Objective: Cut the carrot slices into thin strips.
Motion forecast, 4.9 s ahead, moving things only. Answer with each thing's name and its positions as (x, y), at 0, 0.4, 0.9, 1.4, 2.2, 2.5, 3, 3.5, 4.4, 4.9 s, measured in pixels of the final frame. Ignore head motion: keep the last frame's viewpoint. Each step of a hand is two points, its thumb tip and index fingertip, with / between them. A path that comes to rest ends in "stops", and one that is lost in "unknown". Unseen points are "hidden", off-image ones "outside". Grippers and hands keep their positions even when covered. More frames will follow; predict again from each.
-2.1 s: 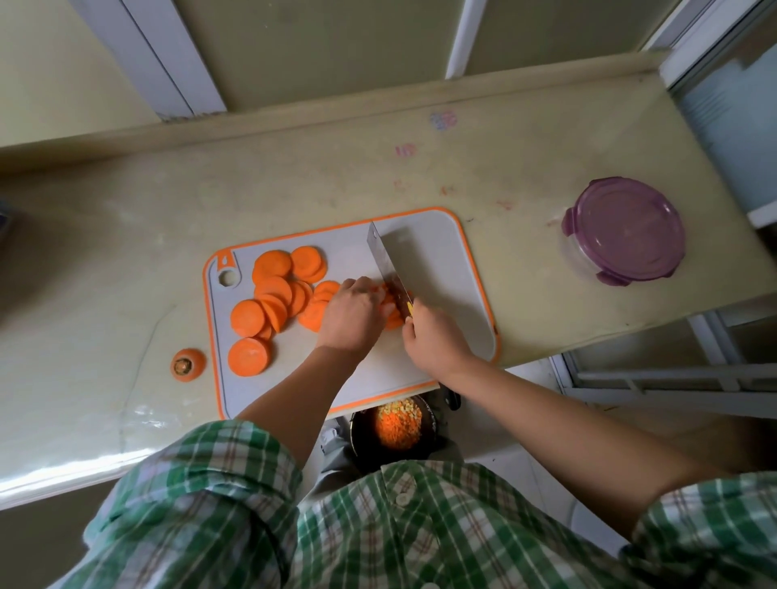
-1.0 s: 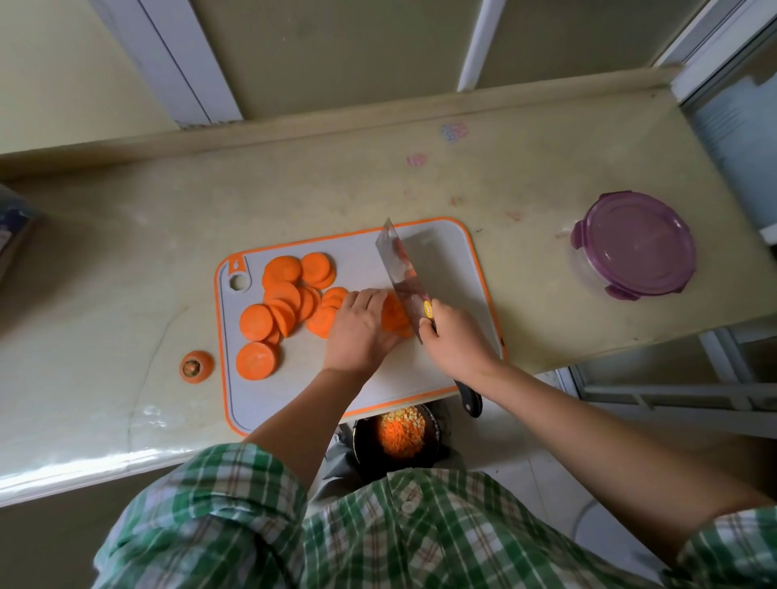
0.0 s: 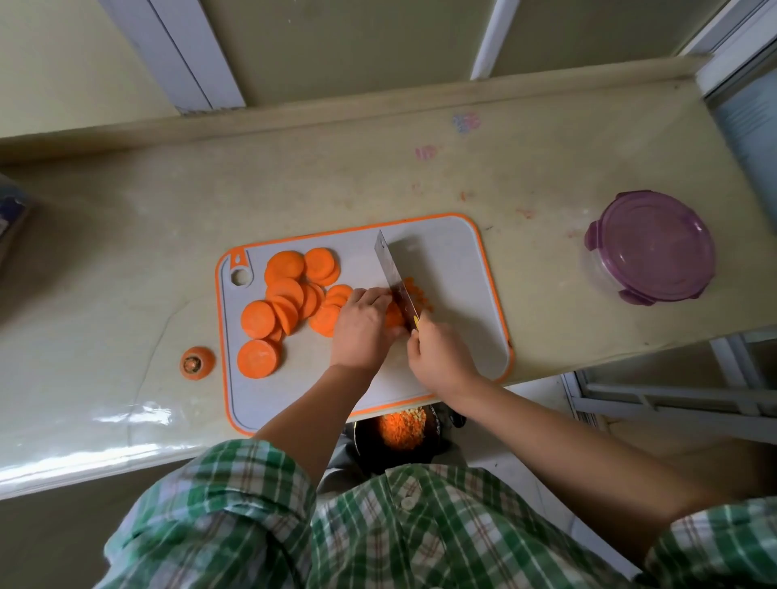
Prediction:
left hand: (399, 334)/(387, 304) (399, 333)/(385, 298) (386, 326)/(376, 315) (390, 332)/(376, 323) (379, 326)/(372, 323) (378, 330)/(371, 325) (377, 318)/(371, 313) (376, 320)/(370, 316) (371, 323)/(369, 317) (357, 328)/(357, 325)
right hand: (416, 328)/(418, 326) (423, 306)/(425, 311) (415, 328)/(417, 326) (410, 324)/(412, 321) (416, 328)/(419, 331) (409, 329)/(414, 331) (413, 330)/(417, 333) (403, 328)/(406, 330) (401, 328)/(404, 328) (402, 319)/(405, 318)

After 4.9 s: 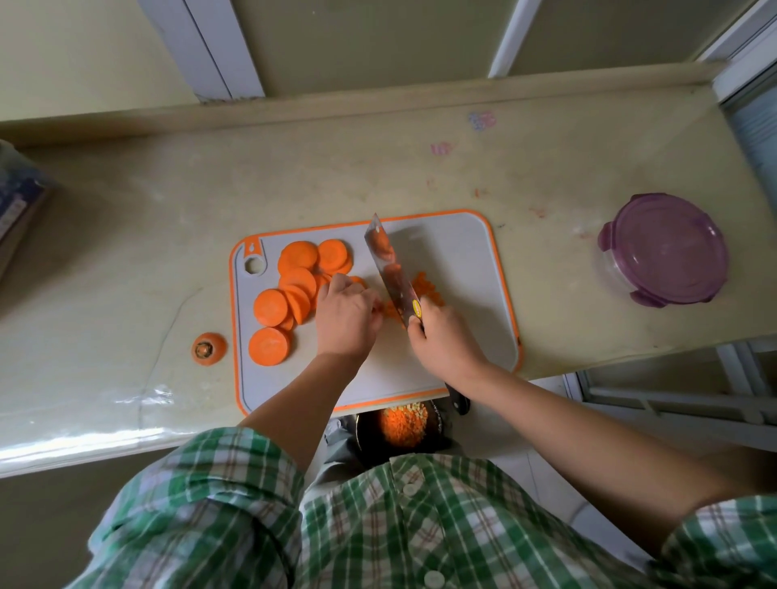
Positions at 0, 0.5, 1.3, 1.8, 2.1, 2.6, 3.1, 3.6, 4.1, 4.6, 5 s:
cleaver with black handle: (407, 298) (406, 294) (420, 289) (442, 300) (432, 299) (473, 269) (438, 288) (431, 287) (431, 289) (503, 267) (509, 274)
bunch of cut carrot pieces: (425, 291) (425, 291) (435, 286) (447, 278) (453, 273) stops
left hand: (368, 320)/(368, 317) (372, 316)/(373, 315) (372, 303)/(375, 307) (364, 309)/(362, 309) (367, 304)/(368, 301) (425, 277)/(424, 286) (416, 269)/(434, 289) (408, 267)/(423, 288) (407, 266)/(420, 290) (474, 267)/(468, 241) (487, 294)/(477, 257)
right hand: (415, 312)/(417, 311) (411, 307)/(414, 301) (424, 303)/(425, 305) (446, 314)/(451, 320) (435, 312)/(441, 319) (472, 291)/(481, 295) (478, 297)/(458, 265) (462, 279)/(450, 249) (458, 279)/(449, 255) (508, 287)/(508, 290) (515, 295)/(517, 301)

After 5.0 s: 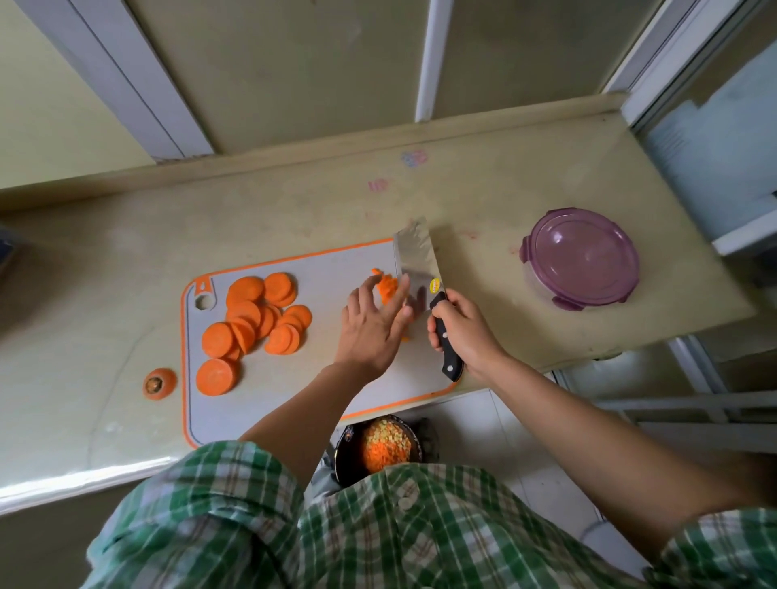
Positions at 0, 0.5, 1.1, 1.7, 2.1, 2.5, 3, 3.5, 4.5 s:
cleaver with black handle: (427, 289) (421, 284) (385, 302) (358, 314) (349, 295) (346, 291) (353, 294) (380, 310) (392, 339)
small stack of carrot slices: (278, 287) (278, 287) (278, 287) (278, 287) (278, 287) (278, 287) (283, 289) (319, 300) (358, 334)
left hand: (407, 308)/(404, 277) (381, 297)/(377, 294) (345, 300)/(338, 313) (260, 307)/(255, 291) (239, 292)/(243, 274) (251, 268)/(246, 260) (278, 287)/(267, 267) (318, 301)/(308, 296) (362, 347)/(349, 321)
right hand: (437, 308)/(436, 313) (431, 305)/(428, 308) (397, 316)/(404, 325) (373, 328)/(374, 331) (362, 312)/(364, 317) (358, 306)/(362, 312) (364, 311)/(369, 314) (391, 326)/(399, 324) (409, 353)/(413, 354)

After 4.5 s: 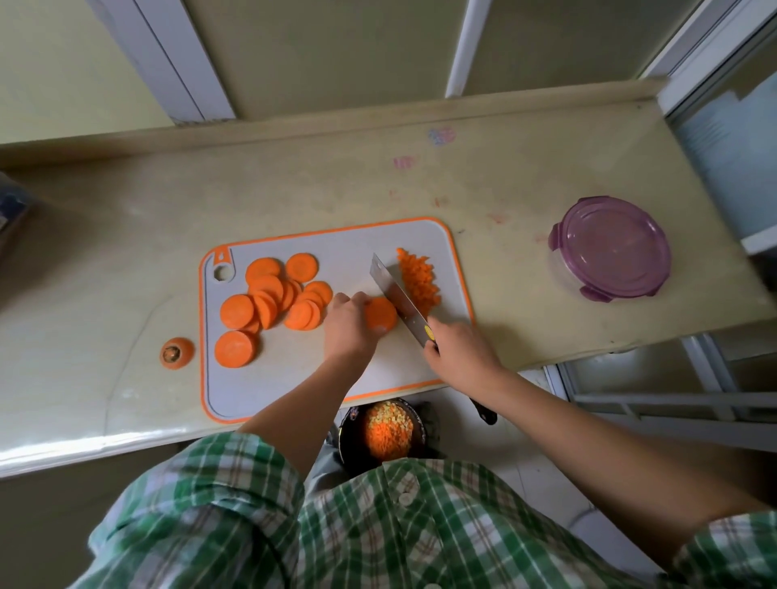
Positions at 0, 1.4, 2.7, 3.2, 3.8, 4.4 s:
cleaver with black handle: (416, 321) (403, 315) (397, 313) (396, 311) (398, 309) (392, 312)
left hand: (383, 327)/(370, 300) (375, 319)/(368, 307) stops
right hand: (432, 335)/(437, 337) (414, 329)/(418, 336) (409, 327)/(412, 335) (406, 324)/(412, 332) (408, 318)/(415, 324) (404, 324)/(411, 336)

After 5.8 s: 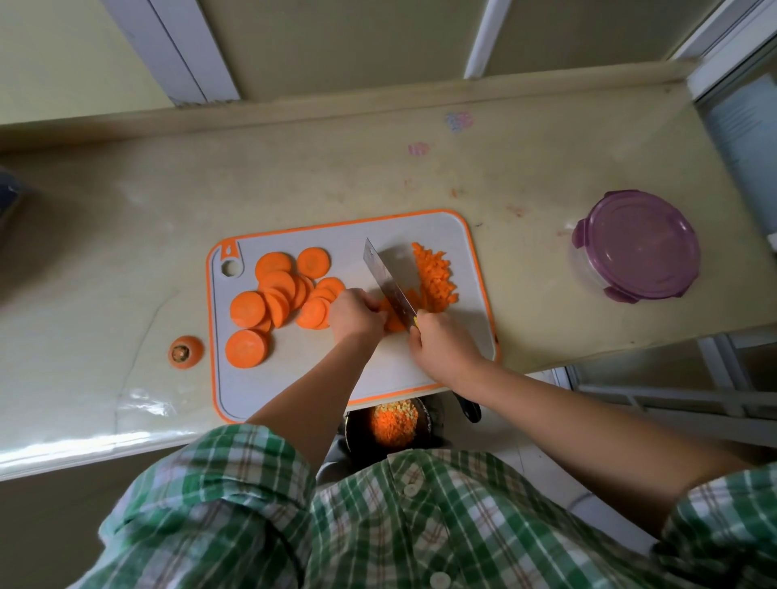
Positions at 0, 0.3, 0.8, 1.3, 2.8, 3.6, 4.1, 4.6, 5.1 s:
cleaver with black handle: (404, 310) (406, 307) (415, 302) (402, 315) (396, 316) (399, 320) (394, 319) (462, 274) (481, 283)
left hand: (379, 316)/(383, 311) (381, 318)/(381, 311) (381, 314)/(375, 311) (379, 316)/(380, 315) (379, 320)/(383, 325) (376, 314)/(376, 325) (377, 318)/(379, 326) (386, 305)/(390, 296) (397, 309)/(402, 304)
right hand: (415, 326)/(420, 336) (413, 324)/(421, 336) (423, 314)/(433, 324) (413, 333)/(421, 344) (406, 332)/(412, 341) (408, 334)/(416, 343) (401, 333)/(407, 342) (460, 276)/(470, 292) (478, 285)/(488, 304)

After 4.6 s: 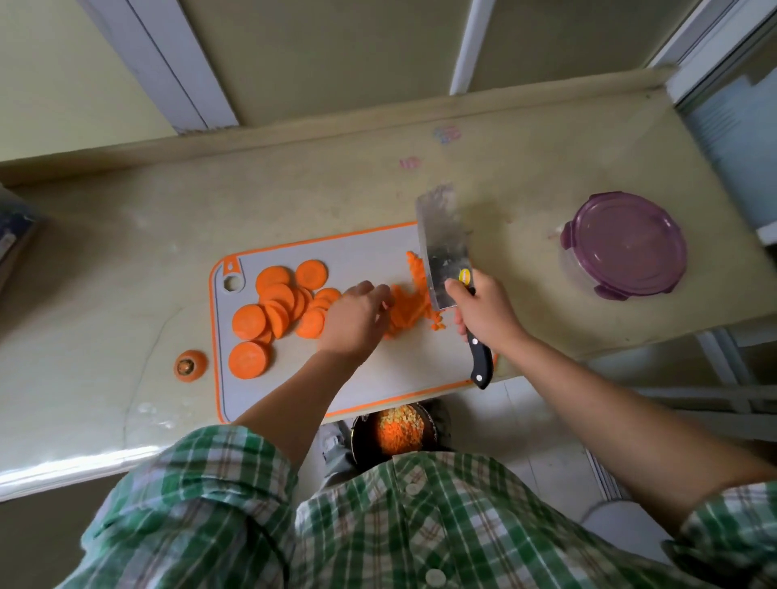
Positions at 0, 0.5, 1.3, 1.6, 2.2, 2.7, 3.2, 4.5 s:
cleaver with black handle: (453, 278) (472, 287) (471, 287) (470, 287) (472, 283) (469, 286) (451, 290) (480, 292)
small stack of carrot slices: (399, 311) (405, 317) (397, 320) (390, 326) (399, 322) (395, 326) (389, 320) (408, 313)
left hand: (382, 312)/(386, 303) (393, 316)/(398, 311) (385, 339)/(411, 289) (376, 341)/(395, 305) (402, 329)/(412, 296) (394, 346)/(412, 295) (374, 341)/(371, 308) (403, 300)/(404, 285)
right hand: (452, 281)/(461, 296) (470, 288)/(480, 306) (469, 290)/(477, 308) (467, 289)/(476, 308) (469, 287)/(477, 304) (466, 289)/(474, 306) (451, 297)/(460, 310) (481, 299)/(491, 313)

